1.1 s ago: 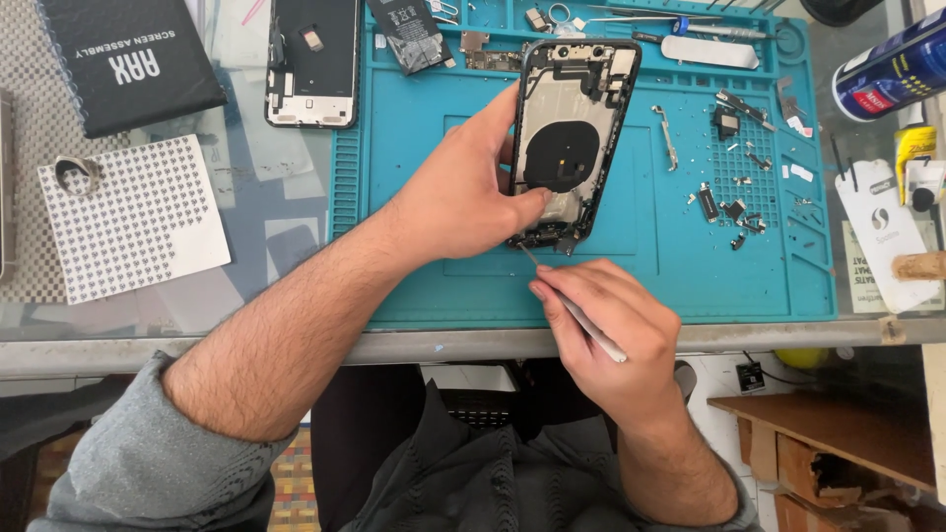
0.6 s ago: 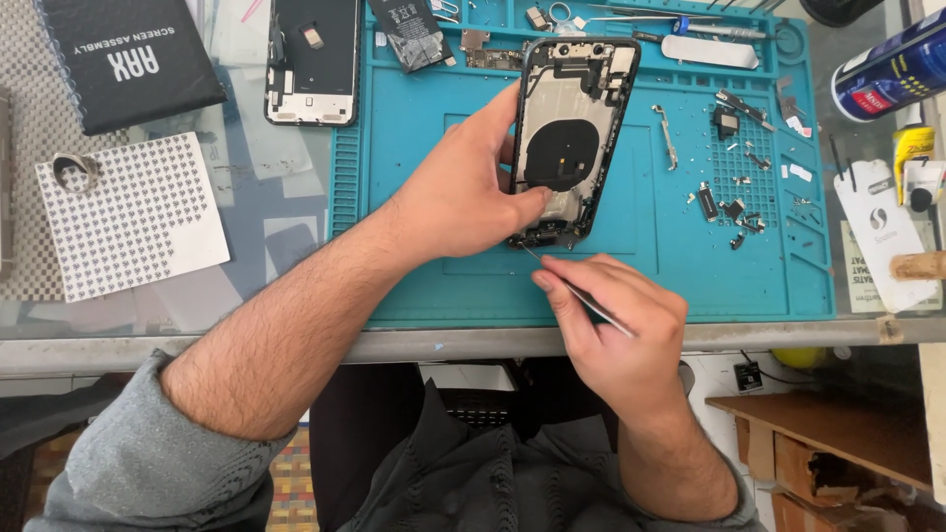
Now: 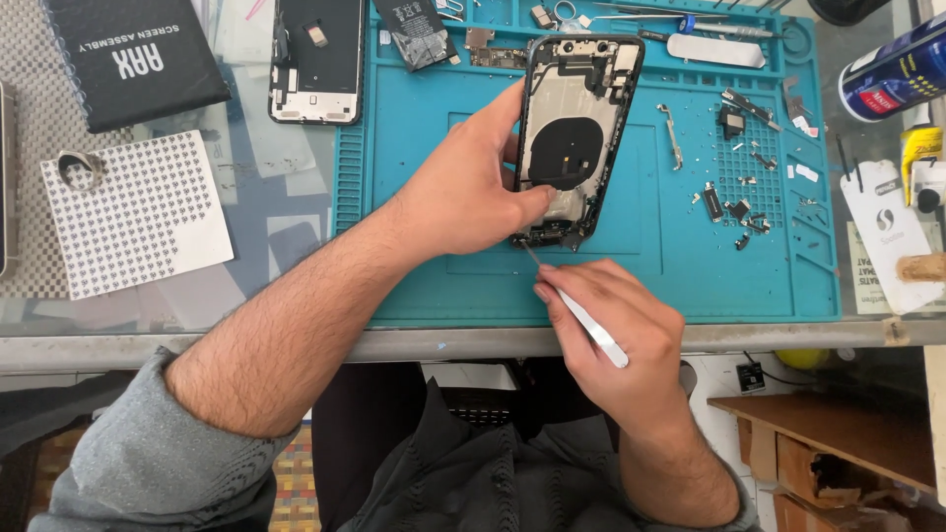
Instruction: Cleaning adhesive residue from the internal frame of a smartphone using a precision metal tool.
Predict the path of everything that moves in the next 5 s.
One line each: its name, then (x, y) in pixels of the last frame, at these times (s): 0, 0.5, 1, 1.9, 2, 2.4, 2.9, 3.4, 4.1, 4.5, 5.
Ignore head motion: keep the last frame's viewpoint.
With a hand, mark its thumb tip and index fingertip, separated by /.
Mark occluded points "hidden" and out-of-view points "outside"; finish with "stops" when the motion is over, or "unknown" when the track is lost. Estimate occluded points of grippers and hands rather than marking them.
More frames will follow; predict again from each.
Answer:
metal tweezers: (582, 316) (580, 315) (590, 306) (587, 317) (587, 318) (585, 320) (583, 328) (730, 327) (620, 258) (626, 247) (640, 251)
right hand: (541, 288)/(544, 279) (540, 287)/(548, 269) (554, 282)/(554, 265) (558, 292)/(556, 286) (559, 292)/(558, 286) (555, 297)/(562, 288) (550, 301)/(556, 298) (834, 368)/(685, 316) (583, 237)/(576, 216) (590, 233)/(578, 224) (588, 239)/(583, 229)

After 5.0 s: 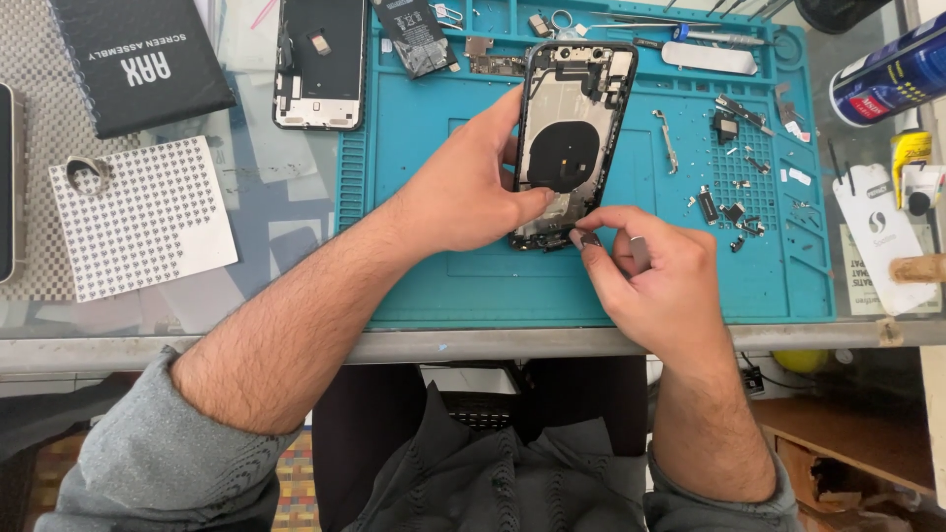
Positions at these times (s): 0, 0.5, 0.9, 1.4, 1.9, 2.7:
open smartphone rear housing: (571, 145) (571, 145) (570, 145) (571, 144) (573, 144) (552, 134)
metal tweezers: (639, 253) (646, 250) (653, 266) (696, 260) (733, 238) (944, 186)
small black flex cable assembly: (556, 236) (558, 231) (562, 244) (593, 235) (620, 218) (797, 156)
left hand: (543, 192)/(572, 115) (544, 192)/(569, 114) (545, 193)/(570, 117) (545, 191)/(570, 108) (551, 190)/(569, 108) (539, 168)/(556, 110)
right hand: (588, 241)/(583, 231) (583, 233)/(588, 230) (582, 243)/(586, 242) (617, 226)/(620, 225) (642, 212)/(651, 209) (819, 157)/(832, 151)

